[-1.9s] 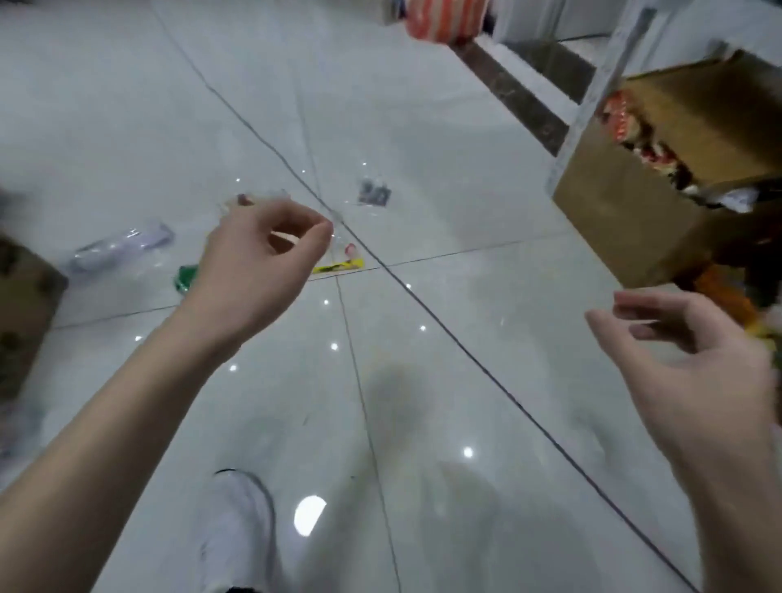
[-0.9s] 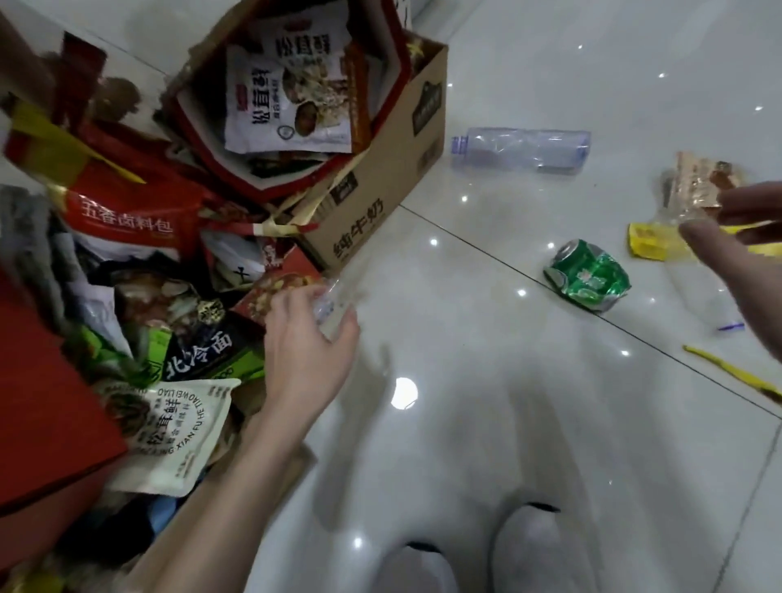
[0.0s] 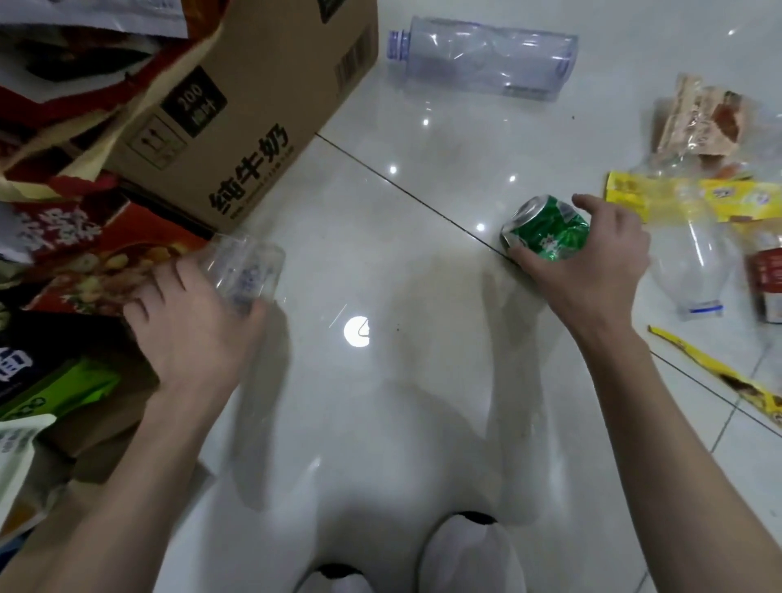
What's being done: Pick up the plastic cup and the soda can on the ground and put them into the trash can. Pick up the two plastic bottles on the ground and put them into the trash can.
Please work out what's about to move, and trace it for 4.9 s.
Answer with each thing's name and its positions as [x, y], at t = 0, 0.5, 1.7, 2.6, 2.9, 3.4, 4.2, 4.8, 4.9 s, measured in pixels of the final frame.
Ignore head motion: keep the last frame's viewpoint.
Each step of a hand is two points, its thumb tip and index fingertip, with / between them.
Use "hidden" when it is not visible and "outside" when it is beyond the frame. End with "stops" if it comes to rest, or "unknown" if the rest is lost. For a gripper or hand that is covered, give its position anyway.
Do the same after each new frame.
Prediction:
clear plastic cup: [242, 271] [312, 199] hidden hidden hidden hidden hidden hidden hidden
crushed green soda can: [547, 231] [560, 222] hidden hidden hidden hidden hidden hidden hidden
left hand: [257, 306]/[190, 279] [335, 234]/[268, 168] unknown
right hand: [514, 245]/[573, 202] [525, 242]/[599, 187] unknown

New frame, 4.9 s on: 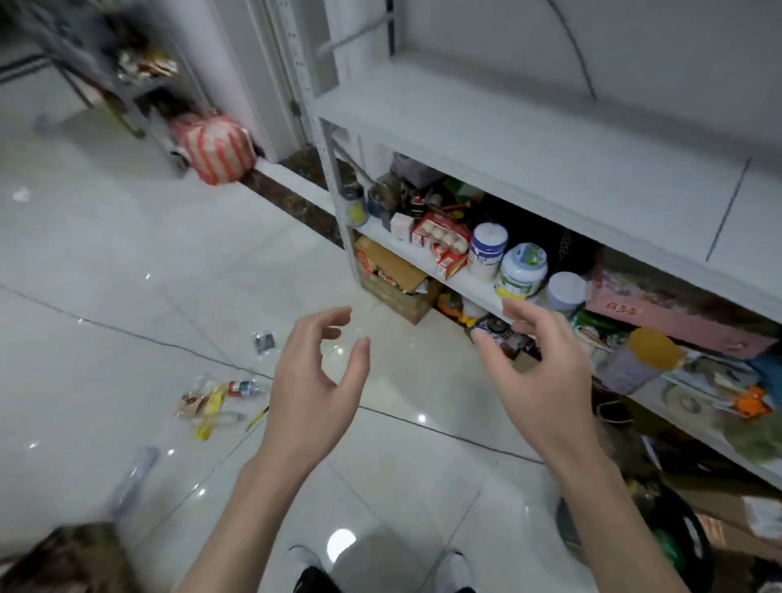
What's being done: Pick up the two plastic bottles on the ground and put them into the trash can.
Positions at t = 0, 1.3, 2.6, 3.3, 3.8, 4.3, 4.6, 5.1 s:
clear bottle with blue neck ring: [222, 418] [222, 418] [222, 418] [209, 418] [173, 375] [98, 260] [18, 159] outside
plastic bottle with red label: [242, 389] [242, 389] [242, 389] [239, 387] [206, 348] [133, 234] [71, 127] [21, 51]
left hand: [365, 340]/[355, 314] outside [200, 409]/[189, 417] [216, 410]/[201, 426] [186, 368]/[165, 381] [120, 261]/[86, 260] [52, 168]/[5, 159] outside
right hand: [479, 335]/[499, 303] [63, 284]/[82, 261] [224, 387]/[231, 373] [233, 395]/[245, 381] [198, 355]/[212, 344] [123, 241]/[143, 231] [54, 133]/[87, 125] outside/[49, 42]

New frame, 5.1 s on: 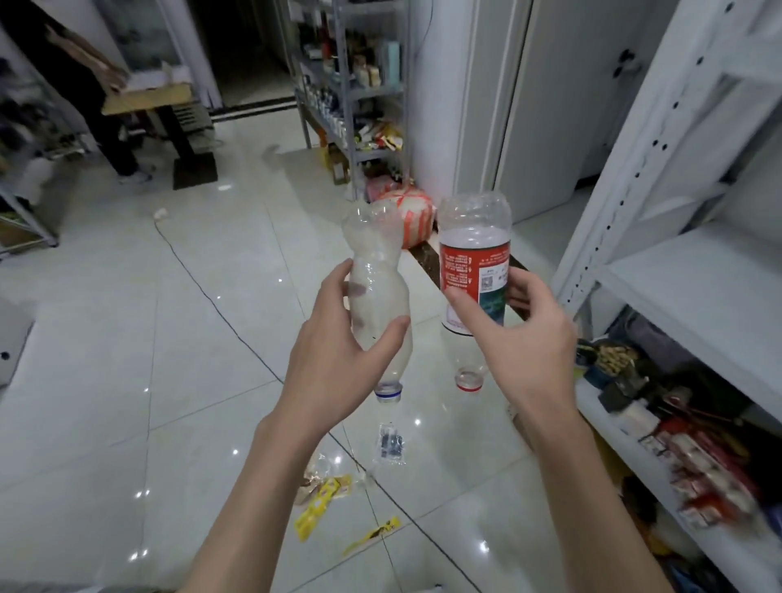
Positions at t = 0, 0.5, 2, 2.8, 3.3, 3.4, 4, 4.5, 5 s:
clear bottle with blue neck ring: [379, 300] [499, 395] hidden hidden outside outside outside stops
plastic bottle with red label: [473, 287] [659, 485] hidden hidden outside outside outside stops
left hand: [405, 319]/[354, 258] [523, 455]/[497, 350] unknown
right hand: [451, 290]/[492, 268] [619, 479]/[702, 461] unknown

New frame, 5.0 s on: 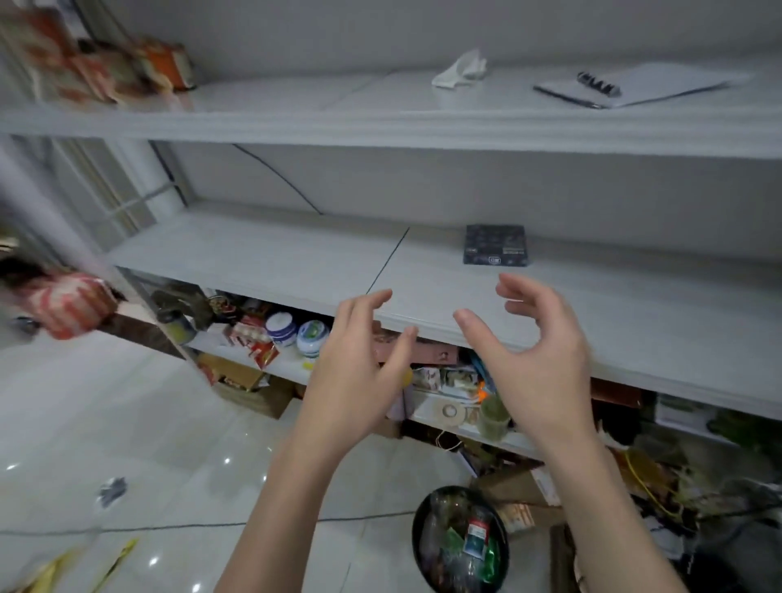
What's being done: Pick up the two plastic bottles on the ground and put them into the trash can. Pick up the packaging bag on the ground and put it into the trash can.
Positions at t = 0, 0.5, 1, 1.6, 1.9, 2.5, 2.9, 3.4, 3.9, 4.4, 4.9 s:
wide yellow packaging bag: [46, 575] [46, 575] [46, 575] [46, 575] [46, 575] [46, 575] [46, 575] [46, 575] [46, 575] outside outside
left hand: [413, 327]/[390, 285] [260, 419]/[237, 378] outside outside outside outside outside outside outside outside outside
right hand: [463, 313]/[498, 275] [329, 378]/[359, 322] [2, 517]/[35, 442] outside outside outside outside outside [37, 590]/[50, 570] outside/[86, 584] [94, 587]/[96, 585]

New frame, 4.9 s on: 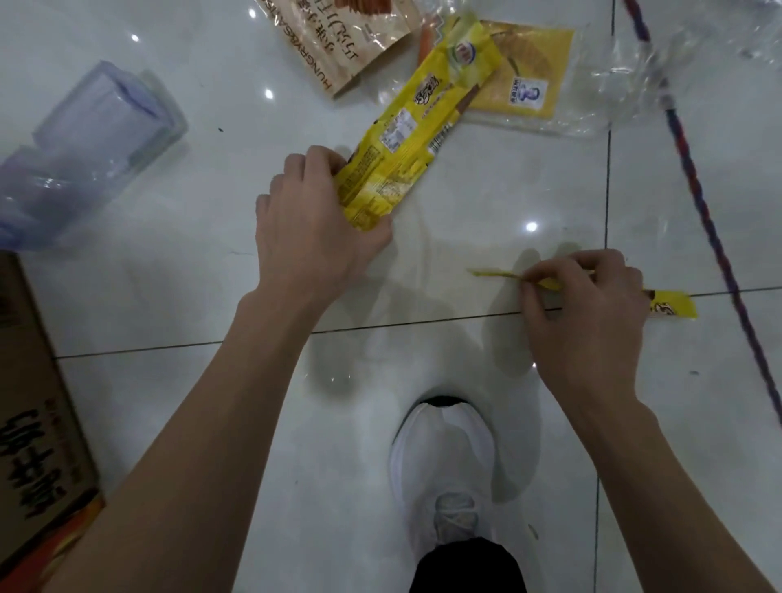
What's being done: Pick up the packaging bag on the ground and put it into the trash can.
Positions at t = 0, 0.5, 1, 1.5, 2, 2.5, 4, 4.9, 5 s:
wide yellow packaging bag: [415, 122] hidden hidden hidden hidden hidden hidden outside outside
thin yellow wrapper strip: [574, 289] outside hidden hidden hidden hidden hidden outside outside

